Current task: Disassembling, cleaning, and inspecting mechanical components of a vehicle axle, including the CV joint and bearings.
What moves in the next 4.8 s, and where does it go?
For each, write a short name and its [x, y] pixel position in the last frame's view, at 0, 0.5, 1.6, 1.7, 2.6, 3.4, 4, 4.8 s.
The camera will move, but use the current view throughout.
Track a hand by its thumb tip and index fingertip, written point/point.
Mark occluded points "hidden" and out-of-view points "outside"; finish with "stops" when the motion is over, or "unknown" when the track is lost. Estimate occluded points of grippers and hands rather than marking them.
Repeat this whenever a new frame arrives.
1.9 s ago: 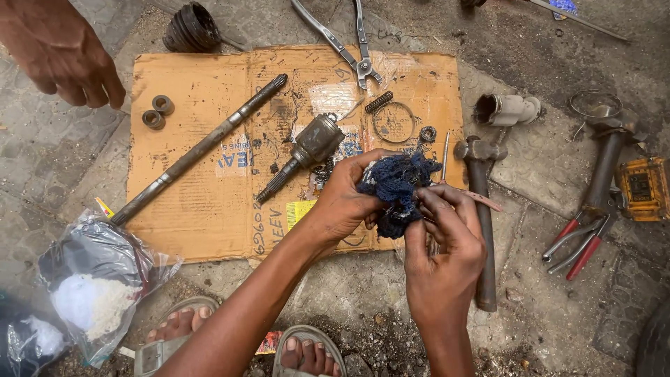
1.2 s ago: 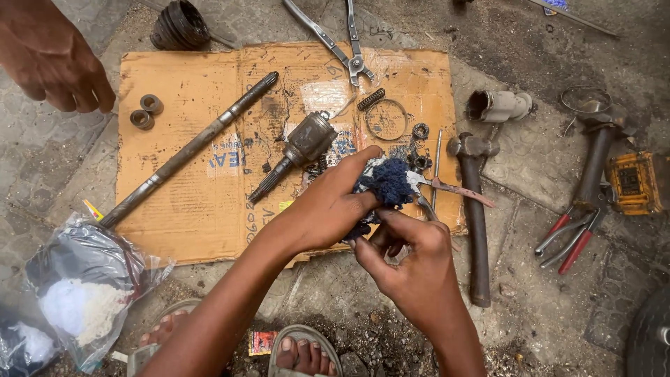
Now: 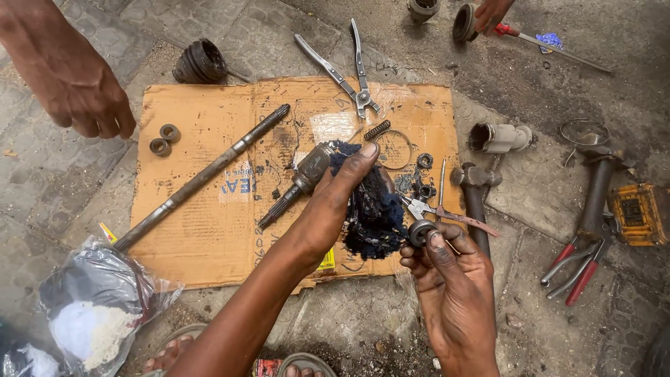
dark blue and white rag: [372, 207] [376, 255] [390, 249] [391, 249] [329, 180] [354, 202] [377, 213] [385, 221]
small steel roller ring: [421, 232] [430, 226] [134, 145] [134, 146] [151, 147] stops
small steel roller ring: [427, 192] [427, 192] [427, 192] [427, 192] [428, 195] [408, 195] hidden hidden
left hand: [365, 170]/[343, 165] [423, 233]/[417, 233] [150, 159]/[143, 149] [151, 159]/[140, 150] [347, 174]/[348, 173] [345, 180]/[349, 172] [383, 242]/[391, 159] [390, 229]/[397, 151]
right hand: [435, 237]/[429, 230] [457, 231]/[445, 216] [395, 253]/[404, 223] [395, 255]/[402, 225] [433, 195]/[433, 183] [412, 211]/[407, 203] [394, 251]/[410, 208] [384, 254]/[395, 228]

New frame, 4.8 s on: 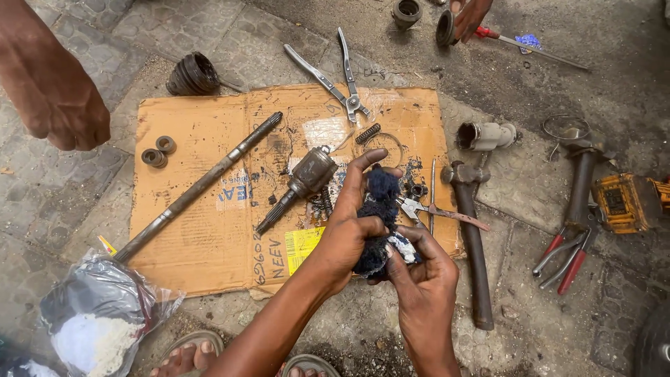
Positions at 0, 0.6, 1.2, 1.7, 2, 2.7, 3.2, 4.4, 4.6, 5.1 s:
dark blue and white rag: [381, 222] [407, 248] [422, 261] [409, 251] [425, 262] [422, 262] [402, 240] [396, 242] [380, 241] [394, 244]
left hand: [387, 229]/[390, 154] [415, 238]/[413, 232] [437, 281]/[435, 249] [428, 241]/[418, 236] [443, 277]/[430, 243] [417, 226]/[421, 227] [407, 258]/[411, 233] [409, 253]/[417, 220] [399, 243]/[402, 216] [412, 255]/[416, 230]
right hand: [382, 254]/[391, 229] [415, 250]/[416, 224] [445, 238]/[444, 248] [423, 272]/[423, 247] [437, 256]/[443, 255] [424, 268]/[438, 253] [408, 260]/[417, 202] [422, 241]/[427, 228] [388, 258]/[407, 238] [428, 251]/[433, 237]

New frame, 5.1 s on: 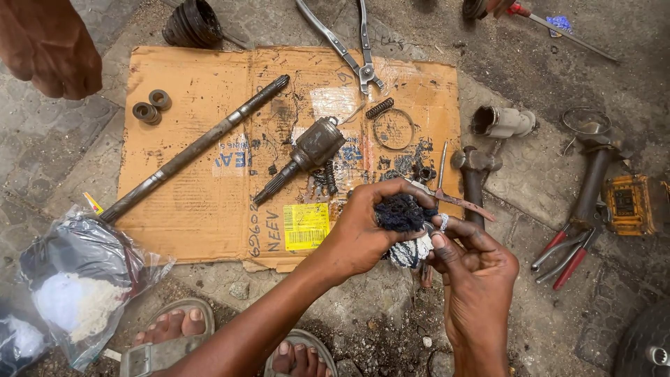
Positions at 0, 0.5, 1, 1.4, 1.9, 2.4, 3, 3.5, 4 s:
dark blue and white rag: [404, 225] [405, 213] [408, 205] [395, 198] [383, 198] [391, 197] [389, 204] [325, 143] [384, 254]
small steel roller ring: hidden hidden [418, 222] hidden hidden hidden hidden [424, 237] hidden
left hand: [425, 238]/[432, 213] [412, 199]/[400, 199] [424, 202]/[424, 190] [397, 192]/[413, 176] [382, 197]/[403, 183] [373, 182]/[397, 175] [393, 191]/[407, 183] [324, 96]/[329, 98] [414, 220]/[395, 222]
right hand: [440, 236]/[446, 221] [417, 242]/[428, 233] [415, 239]/[432, 225] [379, 248]/[390, 220] [351, 268]/[357, 230] [368, 276]/[373, 218] [392, 236]/[393, 233] [453, 264]/[426, 250] [379, 287]/[392, 242]

